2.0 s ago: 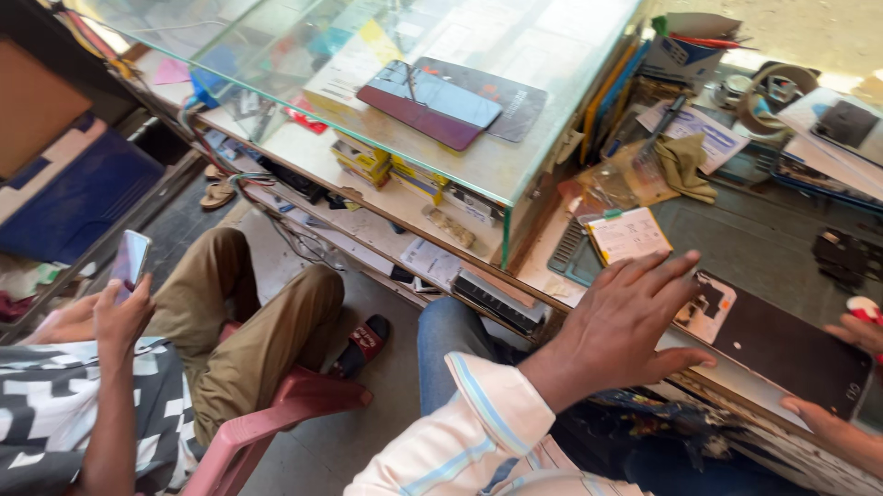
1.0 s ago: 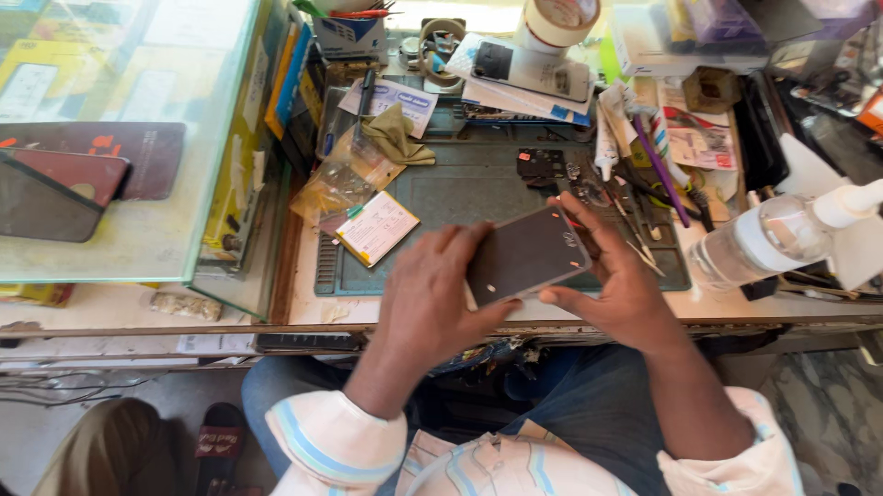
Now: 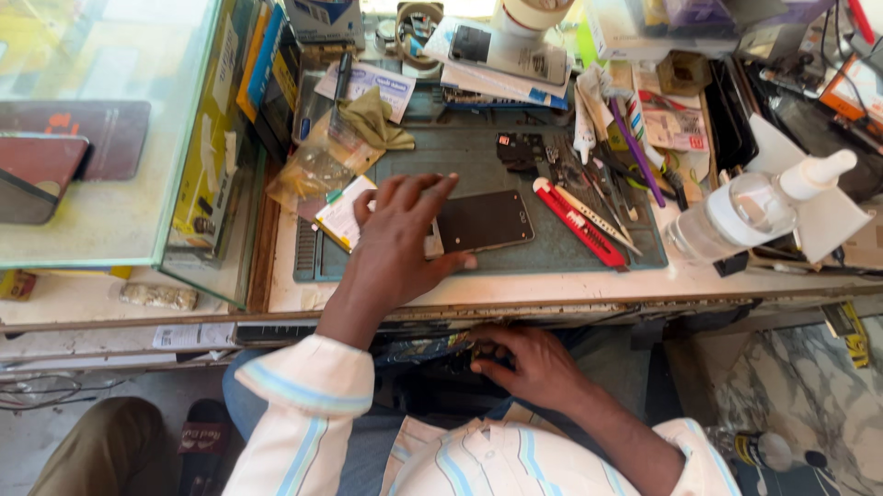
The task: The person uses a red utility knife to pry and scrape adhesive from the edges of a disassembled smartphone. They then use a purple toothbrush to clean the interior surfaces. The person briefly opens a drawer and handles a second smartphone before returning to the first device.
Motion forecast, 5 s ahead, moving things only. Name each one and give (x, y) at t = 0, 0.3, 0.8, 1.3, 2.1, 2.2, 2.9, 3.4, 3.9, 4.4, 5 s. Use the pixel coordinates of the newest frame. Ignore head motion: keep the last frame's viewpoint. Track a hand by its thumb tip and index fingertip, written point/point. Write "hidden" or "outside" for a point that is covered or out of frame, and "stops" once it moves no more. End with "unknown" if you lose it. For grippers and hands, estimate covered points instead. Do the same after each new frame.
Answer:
disassembled black smartphone frame: (470, 223) (457, 241) stops
worn white wooden drawer: hidden (504, 335) (481, 389) (481, 420) (470, 439) (470, 439) (463, 434) (460, 431) (464, 429) stops
bunch of papers and cards: hidden hidden hidden (477, 343) (433, 341) (431, 336) (449, 324) (455, 318) (448, 320) (463, 320) (460, 327)
left hand: (471, 264)/(452, 172) (426, 322)/(415, 294) (435, 462)/(411, 435) outside outside outside outside stops
right hand: (475, 368)/(470, 335) (482, 420)/(479, 386) (537, 482)/(535, 427) outside/(549, 479) (456, 370)/(439, 346) (454, 364)/(440, 340) (480, 337)/(464, 276) (482, 307)/(459, 271) (469, 336)/(452, 287) (475, 283)/(471, 256) (541, 386)/(512, 356)

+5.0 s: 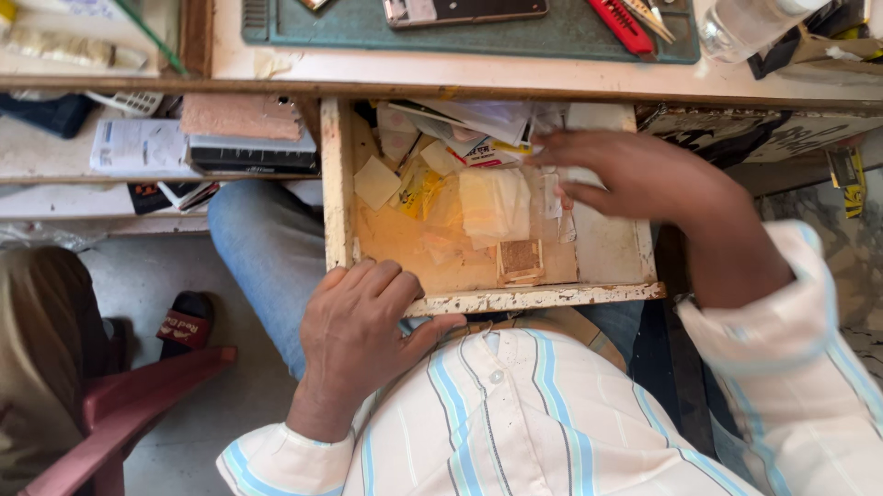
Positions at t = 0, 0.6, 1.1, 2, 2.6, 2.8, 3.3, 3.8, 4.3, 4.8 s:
worn white wooden drawer: (487, 209) (506, 184) (508, 139) (494, 142) stops
left hand: (462, 319)/(405, 307) (476, 215)/(424, 192) (468, 106)/(449, 82) (501, 30)/outside (513, 37)/outside (512, 33)/outside (511, 33)/outside (506, 36)/outside (514, 32)/outside outside
right hand: (559, 190)/(530, 159) (595, 187)/(596, 180) (611, 89)/(611, 78) (603, 86)/(604, 80) (601, 87)/(605, 82) (600, 90)/(604, 84) (597, 90)/(600, 82) (595, 92)/(598, 88) (593, 92)/(596, 88) (596, 85)/(600, 80)

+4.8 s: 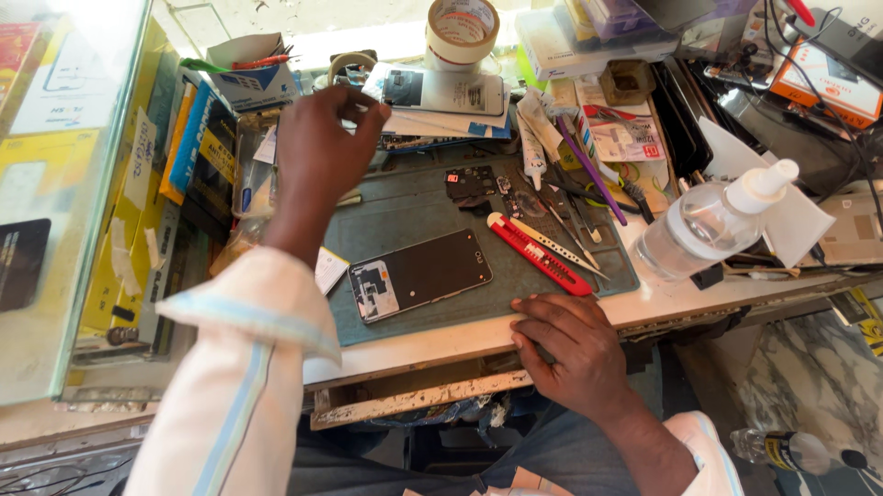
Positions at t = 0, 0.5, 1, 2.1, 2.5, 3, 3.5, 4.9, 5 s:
left hand: (385, 107)/(371, 111) (416, 127)/(412, 64) (404, 141)/(402, 84) (436, 7)/outside (433, 15)/(416, 18) (435, 25)/(417, 19) (452, 60)/(435, 36) (423, 141)/(420, 86) (424, 142)/(420, 85)

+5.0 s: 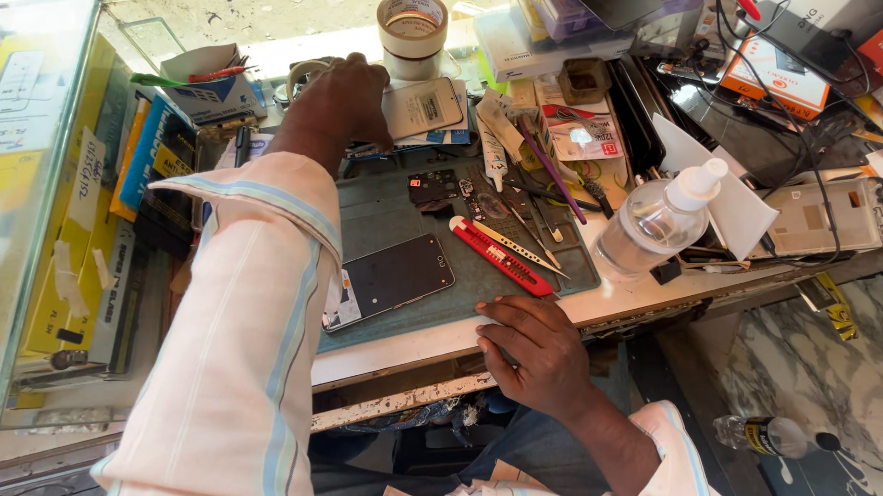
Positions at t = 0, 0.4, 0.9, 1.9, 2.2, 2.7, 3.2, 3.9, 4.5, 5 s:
silver-backed replacement phone screen: (406, 109) (414, 90) (475, 337) (439, 431) (421, 422) (412, 419) (409, 419) (406, 418) stops
left hand: (387, 148)/(379, 90) (389, 141)/(379, 72) (462, 418)/(420, 323) (400, 425)/(435, 383) (377, 414)/(410, 370) (362, 408)/(396, 365) (354, 407)/(388, 363) (353, 407)/(387, 363) (352, 409)/(381, 363) (352, 409)/(380, 362)
right hand: (472, 330)/(473, 321) (475, 328)/(478, 322) (505, 393)/(485, 346) (490, 426)/(467, 413) (493, 425)/(461, 412) (471, 482)/(449, 408) outside/(443, 405) (466, 488)/(445, 404) (473, 478)/(448, 402) (471, 483)/(444, 403)

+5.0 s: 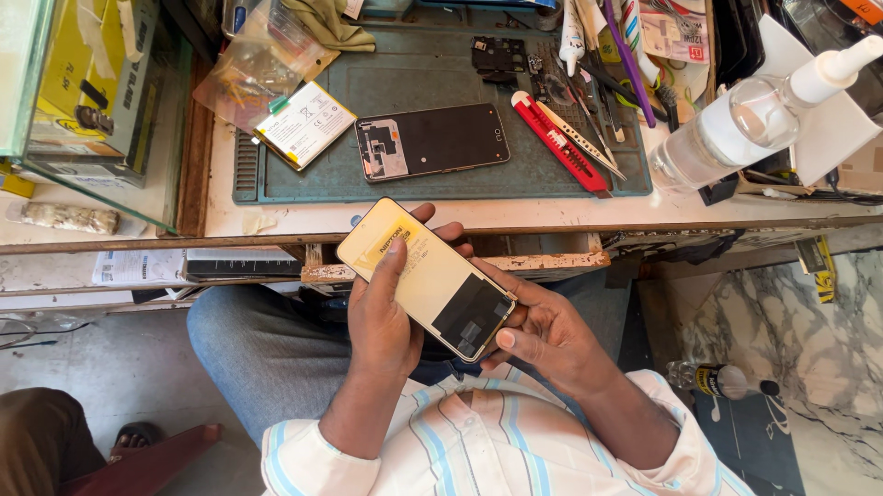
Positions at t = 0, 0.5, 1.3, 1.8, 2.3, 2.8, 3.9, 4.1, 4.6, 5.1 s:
silver-backed replacement phone screen: (426, 280) (426, 279) (420, 272) (433, 266) (434, 259) (434, 275) (395, 289) (389, 290) stops
clear protective film: hidden hidden hidden hidden hidden hidden (488, 261) (517, 240) (545, 262) (542, 307)
left hand: (396, 242)/(425, 210) (397, 243)/(426, 209) (440, 271)/(432, 209) (469, 293)/(456, 226) (479, 300)/(477, 256) (485, 305)/(479, 257) (393, 268)/(414, 220) (381, 265)/(408, 216) (363, 261)/(401, 215) (383, 266)/(405, 212)
right hand: (502, 334)/(478, 269) (497, 327)/(478, 268) (495, 308)/(497, 255) (417, 329)/(446, 296) (431, 305)/(441, 291) (446, 293)/(455, 291) (554, 246)/(552, 244) (595, 230)/(590, 230) (598, 244)/(602, 243) (555, 272)/(546, 267)

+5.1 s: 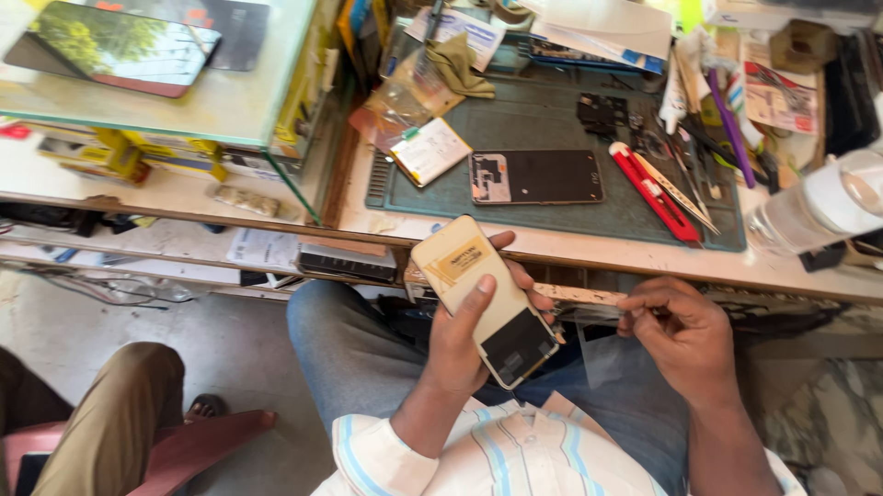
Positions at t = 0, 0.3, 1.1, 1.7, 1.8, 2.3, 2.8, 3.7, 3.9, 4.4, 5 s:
silver-backed replacement phone screen: (484, 300) (492, 303) (497, 300) stops
left hand: (487, 276)/(506, 235) (496, 278)/(517, 236) (504, 278)/(522, 250) (502, 280)/(520, 240) (502, 278)/(519, 240) (509, 273)/(525, 233) (499, 272)/(514, 232) (514, 282)/(516, 236) (522, 289)/(522, 240) (527, 295)/(527, 243) (528, 294)/(527, 244)
right hand: (635, 313)/(627, 306) (617, 320)/(612, 307) (604, 340)/(578, 322) (586, 346)/(558, 323) (589, 347)/(560, 325) (578, 343)/(565, 325) (573, 355)/(567, 336) (584, 337)/(577, 331) (580, 337)/(574, 332) (569, 344)/(567, 326) (571, 342)/(569, 324)

